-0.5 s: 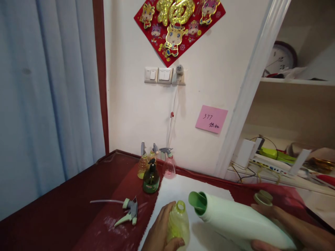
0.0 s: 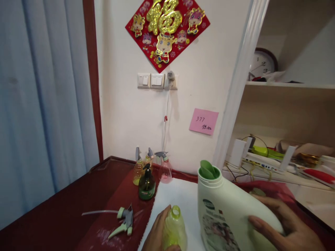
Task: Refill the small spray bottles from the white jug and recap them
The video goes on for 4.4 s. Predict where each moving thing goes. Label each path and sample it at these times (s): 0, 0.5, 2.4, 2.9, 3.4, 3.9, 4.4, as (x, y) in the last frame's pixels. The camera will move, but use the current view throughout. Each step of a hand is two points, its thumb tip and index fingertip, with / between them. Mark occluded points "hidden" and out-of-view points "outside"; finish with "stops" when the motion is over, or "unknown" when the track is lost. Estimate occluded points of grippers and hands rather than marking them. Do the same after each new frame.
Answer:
left hand: (176, 250)/(170, 208) (167, 174)/(168, 176) outside/(172, 208) outside/(172, 210) stops

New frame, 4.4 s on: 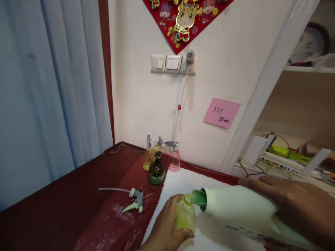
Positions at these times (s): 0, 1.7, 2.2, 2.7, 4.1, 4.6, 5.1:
white detergent jug: (244, 215) hidden hidden (252, 210) (254, 209) stops

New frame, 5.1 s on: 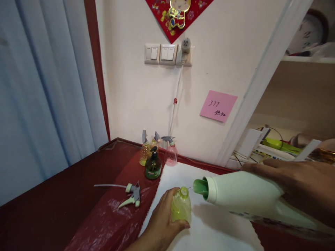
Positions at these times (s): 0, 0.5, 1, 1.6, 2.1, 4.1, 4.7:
white detergent jug: (251, 199) (252, 199) (252, 199) (253, 199) (254, 199) hidden (209, 179)
left hand: (185, 227)/(179, 190) (184, 226)/(179, 190) (184, 227)/(179, 191) (184, 227)/(179, 191) (184, 227)/(179, 190) (181, 222)/(177, 189) (181, 215)/(174, 185)

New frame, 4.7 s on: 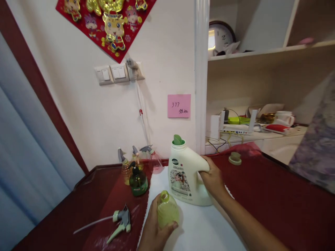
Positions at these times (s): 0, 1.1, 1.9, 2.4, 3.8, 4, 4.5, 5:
yellow-green translucent spray bottle: (167, 211) (169, 216) (172, 229) (172, 229) (171, 215) (170, 215) (168, 217) (168, 236)
grey and pale green trigger spray head: hidden (122, 228) outside outside (160, 187) (158, 188) stops
left hand: (173, 221)/(162, 195) (117, 240)/(120, 229) unknown
right hand: (201, 171)/(198, 157) (169, 230)/(174, 197) outside outside (158, 192)/(166, 194) (156, 193)/(164, 194) (157, 196)/(165, 196) (156, 195)/(159, 195)

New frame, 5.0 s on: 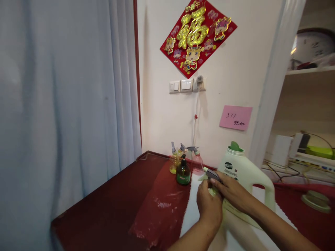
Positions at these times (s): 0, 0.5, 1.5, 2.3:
grey and pale green trigger spray head: (210, 176) (210, 174) (207, 169) (208, 169)
left hand: (220, 189)/(217, 186) (225, 187)/(216, 178) (215, 179)/(215, 178) (222, 185)/(216, 177)
right hand: (210, 177)/(209, 181) (211, 175)/(212, 183) (208, 171)/(208, 173) (207, 171)/(207, 174)

